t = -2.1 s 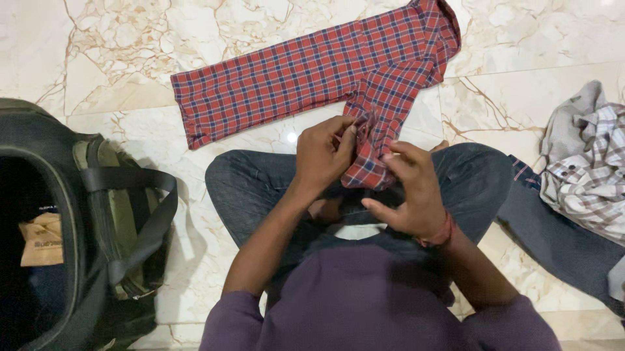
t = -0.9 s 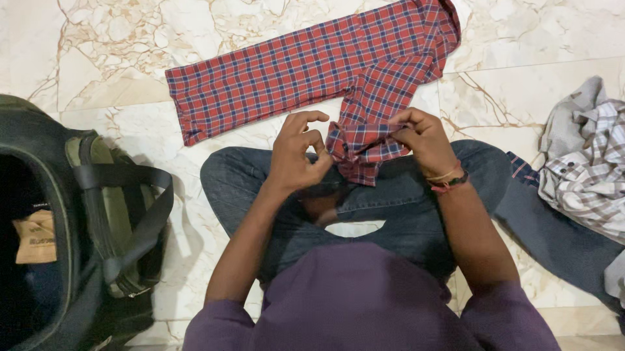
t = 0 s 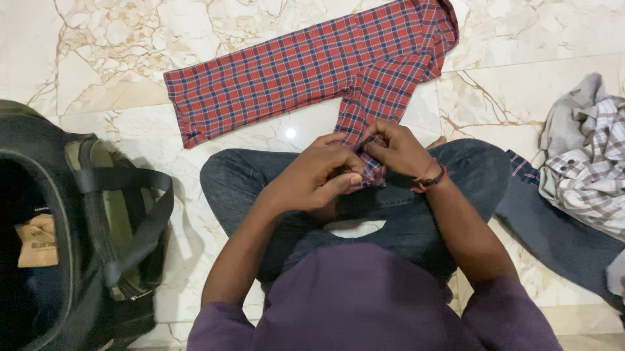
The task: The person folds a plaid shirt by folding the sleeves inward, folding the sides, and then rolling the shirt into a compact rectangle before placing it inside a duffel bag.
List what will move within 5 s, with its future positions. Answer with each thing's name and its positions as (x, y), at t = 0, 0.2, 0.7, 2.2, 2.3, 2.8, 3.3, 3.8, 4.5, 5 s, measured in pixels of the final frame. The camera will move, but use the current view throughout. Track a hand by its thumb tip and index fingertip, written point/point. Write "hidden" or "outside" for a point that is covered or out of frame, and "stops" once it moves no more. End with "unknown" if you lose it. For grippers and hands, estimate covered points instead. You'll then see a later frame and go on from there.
left hand: (356, 177)/(353, 172) (350, 158)/(345, 153) (349, 147)/(345, 139) (350, 152)/(352, 145) (348, 156)/(354, 147) (350, 154)/(351, 149) (352, 158)/(349, 124) (348, 156)/(348, 148) (349, 165)/(351, 158) (349, 163)/(350, 157)
right hand: (367, 144)/(367, 135) (367, 144)/(365, 126) (367, 142)/(372, 130) (364, 147)/(359, 136) (363, 148)/(358, 137) (362, 151)/(356, 139) (359, 157)/(355, 147) (359, 154)/(355, 143) (360, 157)/(352, 147) (362, 155)/(357, 144)

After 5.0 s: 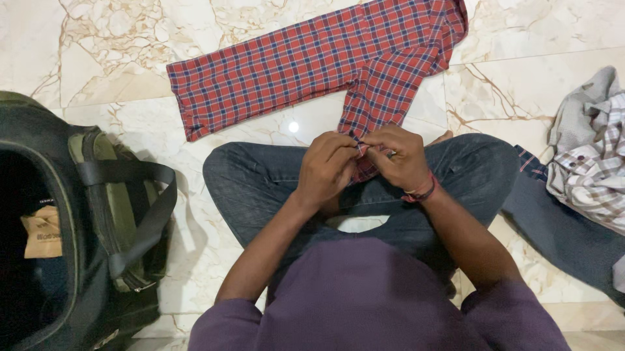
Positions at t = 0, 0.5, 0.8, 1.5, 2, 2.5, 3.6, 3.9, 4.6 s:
left hand: (354, 159)/(355, 152) (357, 168)/(361, 156) (355, 151)/(359, 144) (356, 148)/(358, 142) (356, 157)/(355, 137) (343, 148)/(335, 128) (347, 144)/(356, 147) (354, 151)/(349, 151) (301, 198)/(299, 185)
right hand: (367, 150)/(363, 139) (367, 147)/(365, 141) (368, 147)/(366, 139) (365, 146)/(363, 139) (372, 137)/(374, 131) (370, 137)/(372, 133) (359, 149)/(365, 142) (358, 155)/(356, 147) (359, 166)/(350, 154)

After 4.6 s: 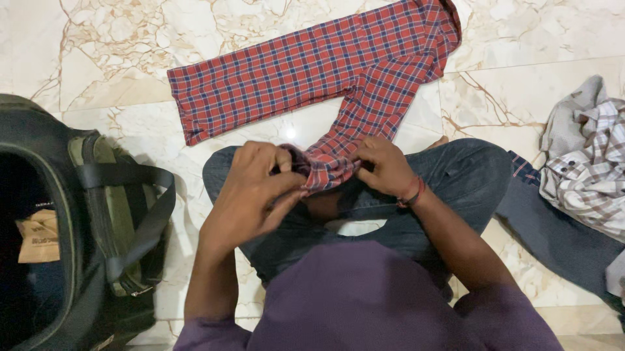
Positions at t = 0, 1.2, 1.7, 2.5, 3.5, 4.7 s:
red plaid shirt: (334, 70) (335, 73) (322, 71) (303, 61) (300, 50) (304, 53)
left hand: (303, 199)/(301, 187) (312, 210)/(302, 202) (241, 124)/(228, 109) (131, 63)/(137, 60) (119, 57)/(129, 56) (142, 71)/(148, 73)
right hand: (358, 169)/(350, 157) (365, 174)/(351, 159) (390, 113)/(385, 105) (410, 66)/(407, 62) (396, 22)/(397, 24) (378, 19)/(378, 14)

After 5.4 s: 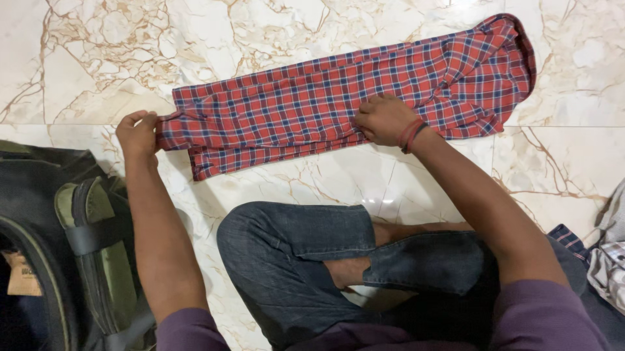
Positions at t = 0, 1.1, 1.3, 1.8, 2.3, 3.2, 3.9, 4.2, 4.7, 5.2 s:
red plaid shirt: (352, 101) (354, 99) (359, 98) (359, 98) (362, 95) (358, 97) (359, 94) stops
left hand: (153, 115)/(147, 112) (263, 115)/(246, 89) (296, 124)/(280, 90) (268, 133)/(244, 100) (180, 133)/(179, 132) (180, 115)/(175, 119) (188, 120)/(176, 109) (243, 113)/(222, 93) (246, 117)/(228, 90) (249, 118)/(225, 96)
right hand: (362, 128)/(360, 122) (348, 104)/(346, 90) (321, 125)/(311, 93) (322, 124)/(325, 87) (378, 88)/(401, 55) (376, 91)/(398, 59) (377, 88)/(398, 57) (376, 88)/(397, 56) (317, 112)/(335, 63) (363, 84)/(375, 52)

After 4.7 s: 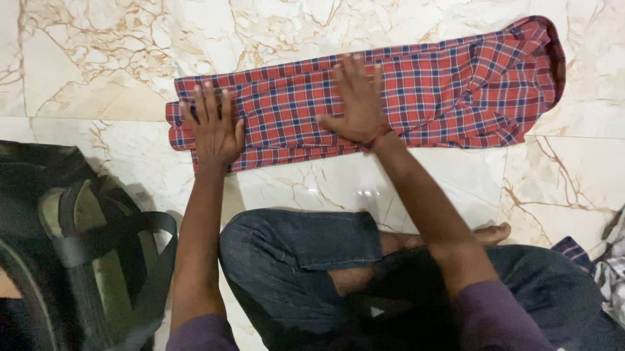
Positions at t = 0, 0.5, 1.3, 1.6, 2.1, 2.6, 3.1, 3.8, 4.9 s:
red plaid shirt: (367, 101) (367, 101) (367, 101) (367, 101) (378, 104) (375, 104) (369, 108) (402, 110) (411, 101)
left hand: (243, 119)/(224, 89) (247, 120)/(221, 95) (211, 122)/(175, 111) (216, 132)/(180, 117) (197, 129)/(182, 131) (202, 137)/(198, 130) (188, 132)/(185, 124) (288, 131)/(261, 85) (323, 134)/(302, 94)
right hand: (320, 117)/(341, 64) (371, 89)/(384, 53) (456, 77)/(494, 50) (471, 69)/(497, 43) (355, 60)/(378, 20) (280, 123)/(289, 88) (227, 131)/(247, 92) (301, 98)/(286, 97) (333, 103)/(336, 82)

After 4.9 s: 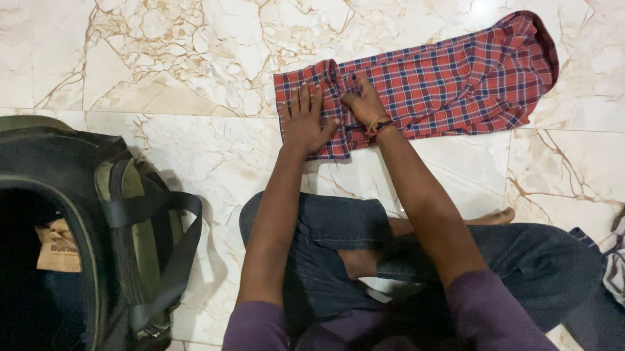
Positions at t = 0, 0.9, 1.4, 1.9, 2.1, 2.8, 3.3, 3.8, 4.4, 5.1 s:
red plaid shirt: (415, 92) (411, 91) (412, 95) (369, 102) (365, 102) (387, 102) (393, 105) stops
left hand: (336, 122)/(318, 87) (320, 116)/(309, 88) (294, 121)/(275, 116) (253, 98)/(242, 85) (262, 93)/(250, 72) (344, 111)/(335, 82) (337, 113)/(315, 84) (360, 118)/(340, 86) (351, 112)/(341, 84) (359, 115)/(334, 85)
right hand: (345, 95)/(348, 78) (310, 106)/(310, 80) (318, 117)/(329, 86) (296, 127)/(308, 96) (303, 110)/(305, 91) (339, 80)/(332, 86) (378, 91)/(384, 84) (394, 89)/(398, 79) (339, 108)/(349, 82) (367, 113)/(382, 85)

